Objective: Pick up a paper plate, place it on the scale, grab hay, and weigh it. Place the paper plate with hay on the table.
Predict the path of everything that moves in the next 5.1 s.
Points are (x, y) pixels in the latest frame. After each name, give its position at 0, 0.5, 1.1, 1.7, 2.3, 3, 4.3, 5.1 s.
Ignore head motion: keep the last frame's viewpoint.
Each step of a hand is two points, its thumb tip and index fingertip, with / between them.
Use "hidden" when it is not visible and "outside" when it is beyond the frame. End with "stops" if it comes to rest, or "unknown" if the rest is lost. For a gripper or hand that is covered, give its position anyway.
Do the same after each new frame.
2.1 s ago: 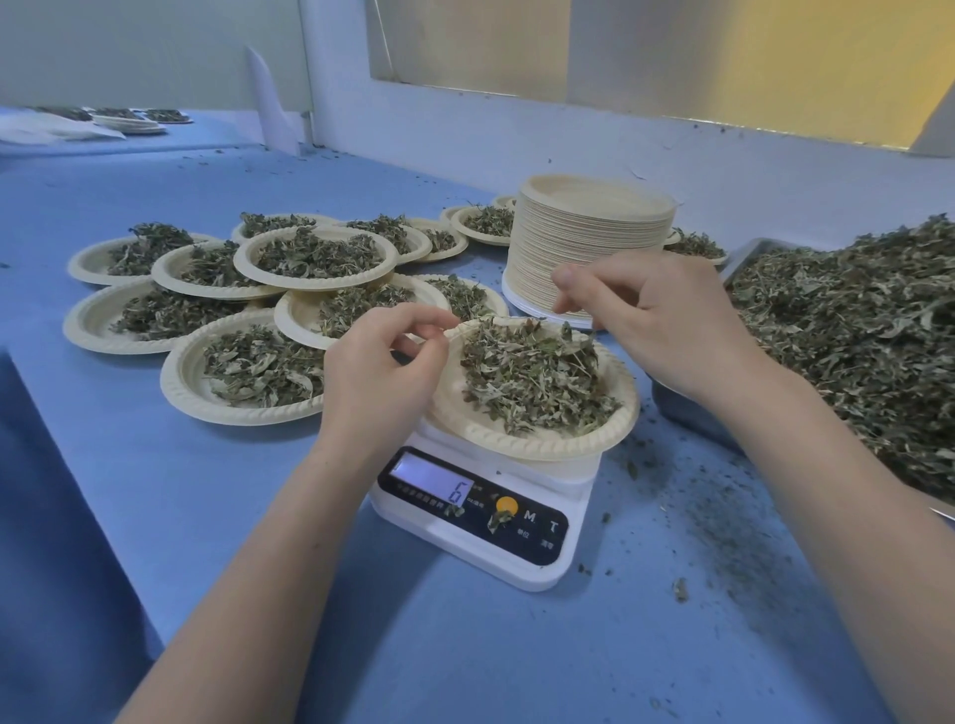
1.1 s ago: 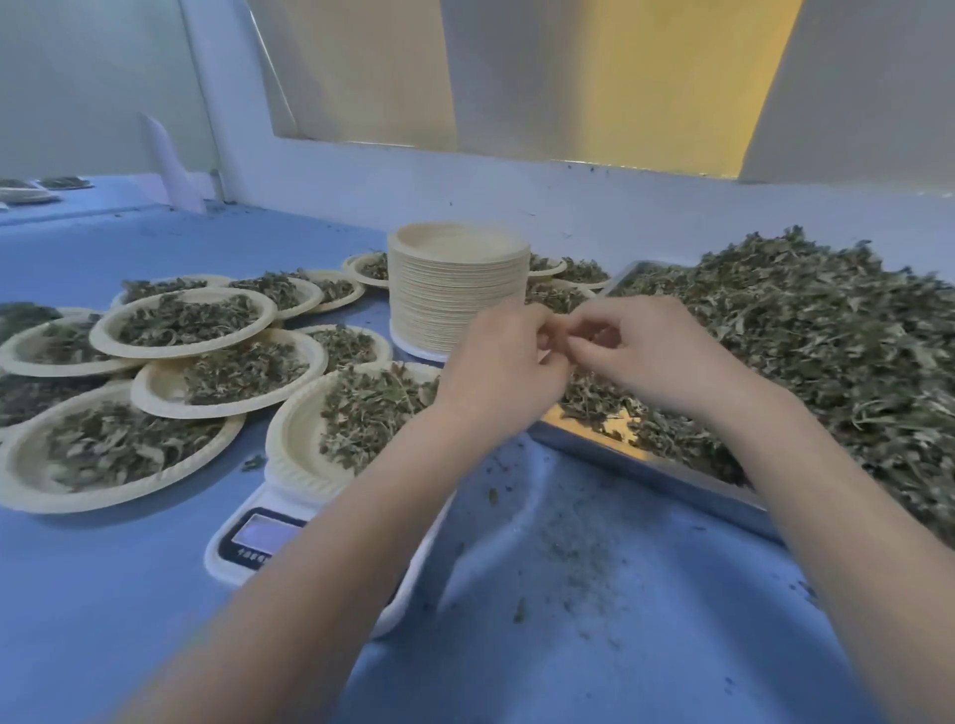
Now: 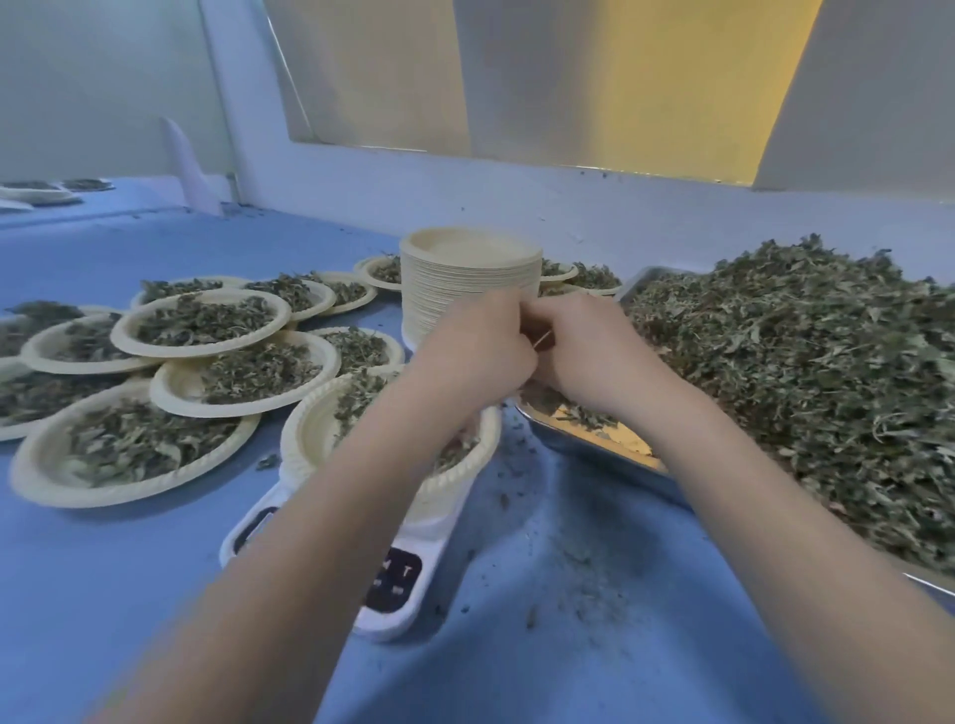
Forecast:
paper plate with hay: (366, 418) (366, 418) (366, 418) (366, 418) (389, 415) (117, 177) (273, 258) (290, 263)
left hand: (504, 327)/(522, 323) (375, 342)/(381, 348) (287, 375)/(303, 370) (295, 384)/(308, 382) (292, 379)/(311, 390) (9, 166)/(24, 196) (232, 251)/(235, 247) (269, 195)/(284, 195)
right hand: (519, 360)/(499, 353) (405, 349)/(406, 318) (416, 337)/(410, 331) (417, 356)/(419, 345) (468, 482)/(431, 346) (254, 189)/(242, 175) (327, 249)/(316, 246) (290, 193)/(290, 196)

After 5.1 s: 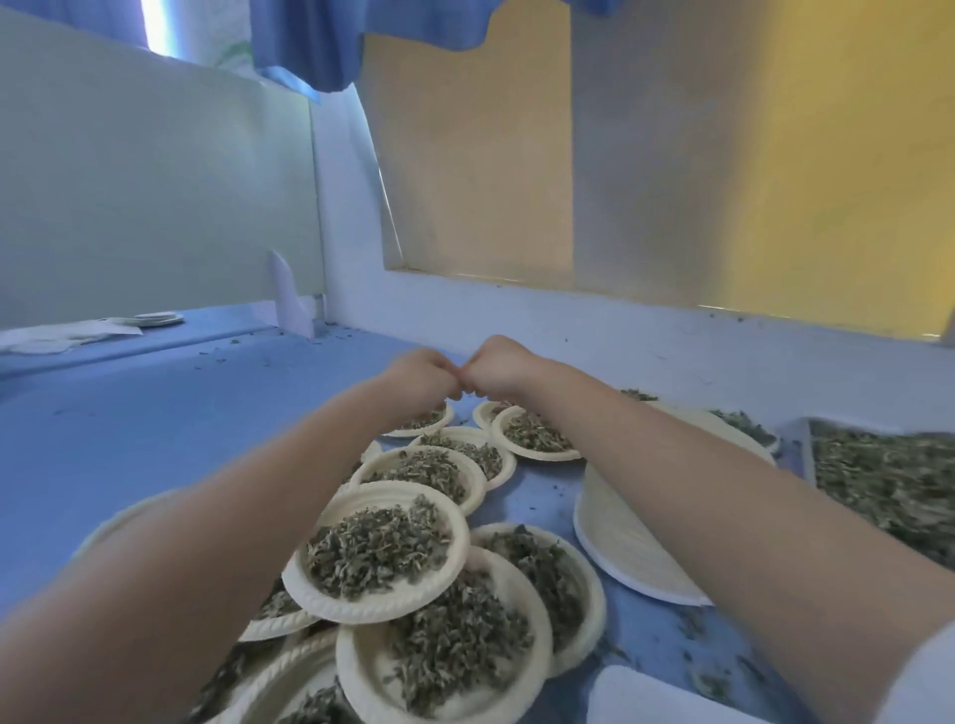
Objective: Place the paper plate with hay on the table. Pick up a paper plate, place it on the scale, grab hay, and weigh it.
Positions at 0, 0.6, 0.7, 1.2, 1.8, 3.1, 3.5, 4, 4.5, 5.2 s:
paper plate: hidden (677, 444) (681, 447) (729, 406) outside outside outside stops
left hand: (450, 391)/(464, 389) (621, 457)/(618, 450) (603, 455)/(612, 446) (617, 394)/(637, 386) outside/(551, 649) outside outside outside outside (954, 695)/(910, 636)
right hand: (466, 384)/(466, 387) (725, 452)/(743, 455) (743, 448)/(759, 445) (819, 413)/(847, 405) outside (818, 719)/(766, 715) outside/(743, 715) outside/(705, 676) outside/(713, 691) outside/(930, 594)

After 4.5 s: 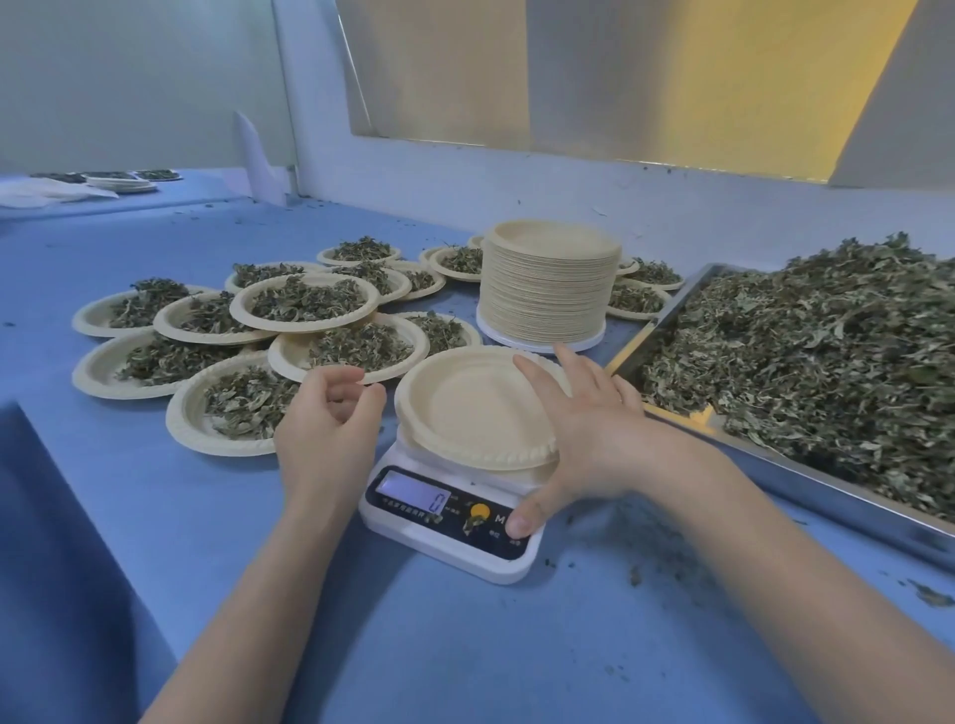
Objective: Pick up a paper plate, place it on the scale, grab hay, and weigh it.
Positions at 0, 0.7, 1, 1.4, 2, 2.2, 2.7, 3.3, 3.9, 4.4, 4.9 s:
handful of hay: hidden (717, 371) (701, 366) (715, 353) (708, 285) (590, 280) (510, 393) stops
small clump of hay: hidden hidden hidden hidden hidden hidden hidden hidden hidden (712, 375) (703, 352)
left hand: (371, 380)/(364, 372) (689, 376)/(680, 353) (676, 405)/(664, 379) (701, 387)/(698, 359) (687, 342)/(692, 302) (571, 334)/(573, 301) (442, 352)/(472, 337) (432, 337)/(464, 330) (595, 331)/(611, 327) (697, 404)/(685, 395) (679, 378)/(675, 373)
right hand: (504, 535)/(509, 351) (698, 423)/(702, 326) (685, 415)/(683, 325) (712, 387)/(690, 344) (697, 329)/(679, 276) (581, 326)/(562, 269) (510, 345)/(486, 314) (487, 353)/(470, 336) (592, 358)/(582, 350) (692, 409)/(682, 367) (691, 378)/(682, 356)

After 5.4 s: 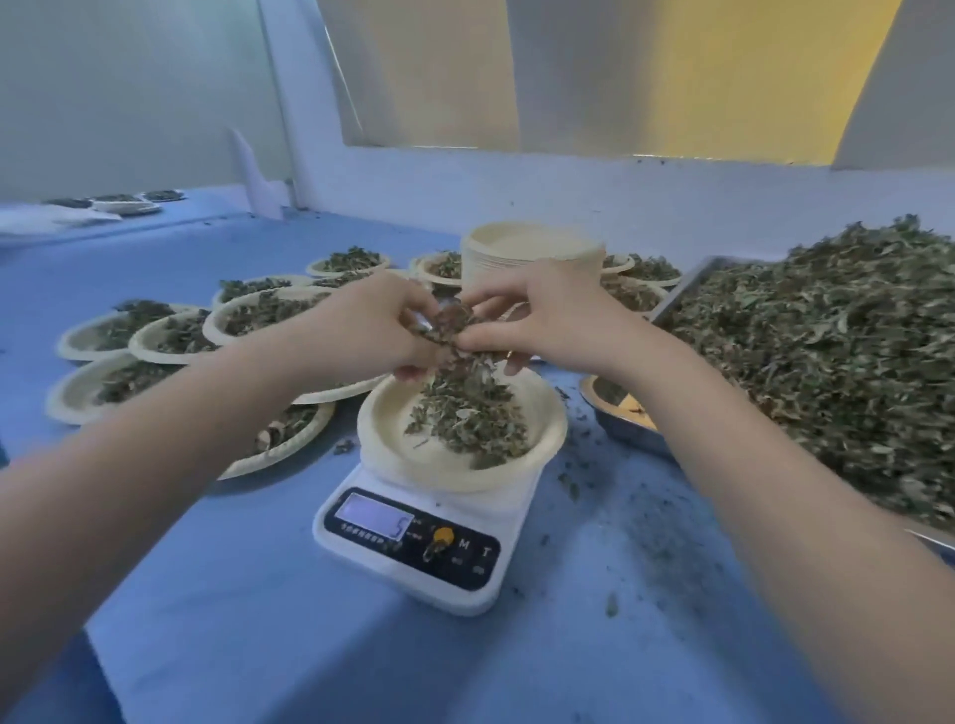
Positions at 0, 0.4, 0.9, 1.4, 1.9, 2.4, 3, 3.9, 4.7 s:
small clump of hay: (449, 328) (476, 333) (487, 329) (479, 343) (485, 351) (502, 352) (503, 337) (510, 344) (528, 343)
left hand: (449, 361)/(446, 345) (398, 381)/(428, 347) (348, 367)/(365, 357) (350, 380)/(358, 383) (359, 383)/(367, 387) stops
right hand: (456, 339)/(451, 307) (470, 328)/(455, 312) (490, 324)/(468, 302) (499, 337)/(472, 323) (499, 331)/(479, 319) (485, 308)/(477, 301) (494, 311)/(486, 305) (477, 305)/(465, 305) (493, 310)/(495, 322)

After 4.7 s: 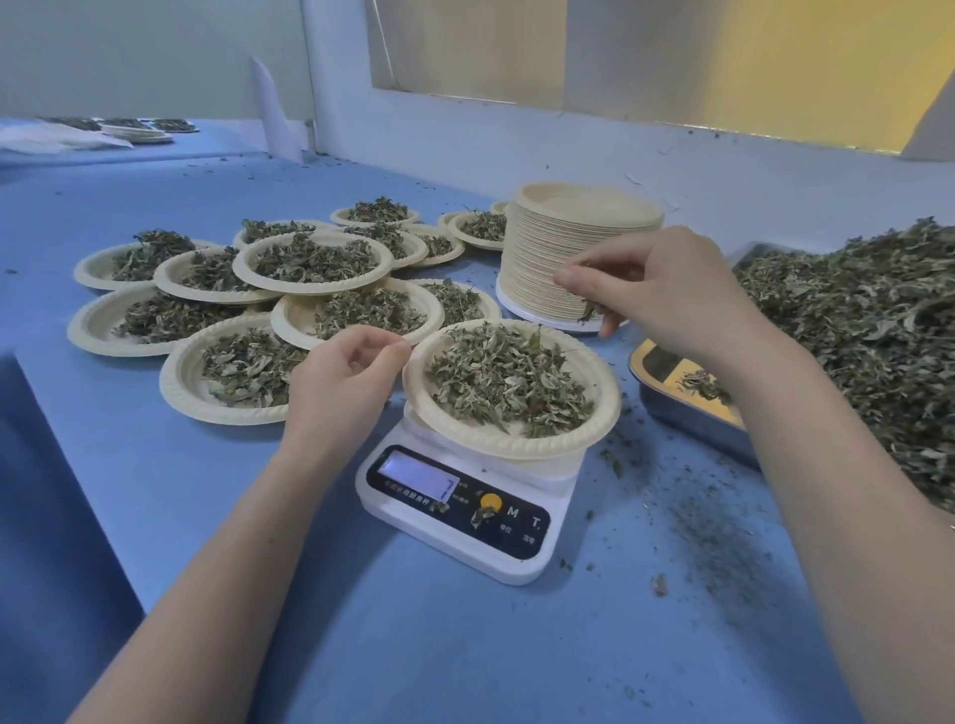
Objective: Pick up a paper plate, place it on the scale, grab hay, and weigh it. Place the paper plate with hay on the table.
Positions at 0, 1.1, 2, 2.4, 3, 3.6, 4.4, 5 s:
paper plate: (512, 387) (512, 387) (488, 310) (348, 216) (211, 189) (232, 233) stops
left hand: (402, 339)/(409, 346) (549, 304)/(561, 293) (374, 262)/(392, 256) (236, 188)/(258, 180) (134, 193)/(134, 188) (165, 237)/(155, 247) (393, 120)/(407, 129) (511, 205)/(521, 197)
right hand: (558, 272)/(557, 286) (595, 406)/(572, 325) (540, 395)/(537, 252) (387, 272)/(400, 159) (277, 218)/(267, 172) (287, 219)/(288, 224) (414, 129)/(401, 134) (645, 210)/(645, 202)

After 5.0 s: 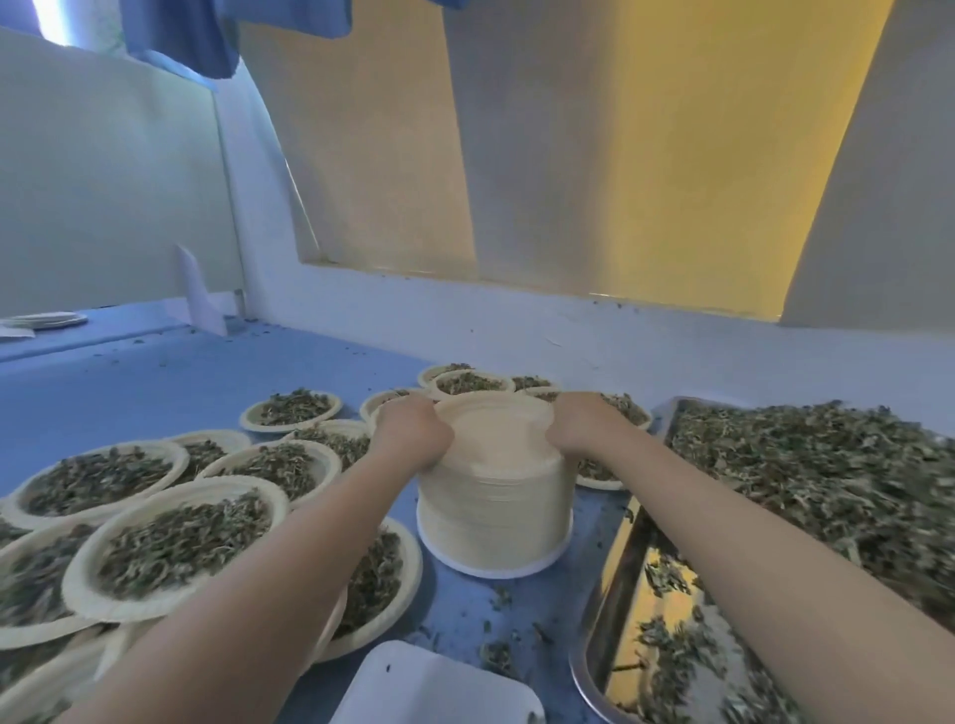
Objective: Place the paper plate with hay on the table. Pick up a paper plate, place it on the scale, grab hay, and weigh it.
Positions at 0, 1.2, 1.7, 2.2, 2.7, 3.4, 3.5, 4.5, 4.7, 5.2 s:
paper plate: (497, 433) outside outside outside stops
handful of hay: hidden hidden hidden hidden hidden (752, 626) (750, 608) (691, 625) (737, 639) (727, 613)
left hand: (422, 432)/(430, 431) outside/(321, 640) (253, 709)/outside outside (648, 654)/(646, 594) (750, 675)/(704, 584) (739, 670)/(698, 584) (706, 692)/(663, 573) (736, 704)/(671, 562) (735, 687)/(701, 567)
right hand: (562, 425)/(559, 428) (524, 689)/(517, 656) (507, 639)/(503, 624) (500, 652)/(501, 650) (628, 624)/(603, 581) (746, 653)/(739, 624) (746, 631)/(711, 566) (690, 588)/(650, 562) outside/(727, 575) (732, 677)/(689, 583)

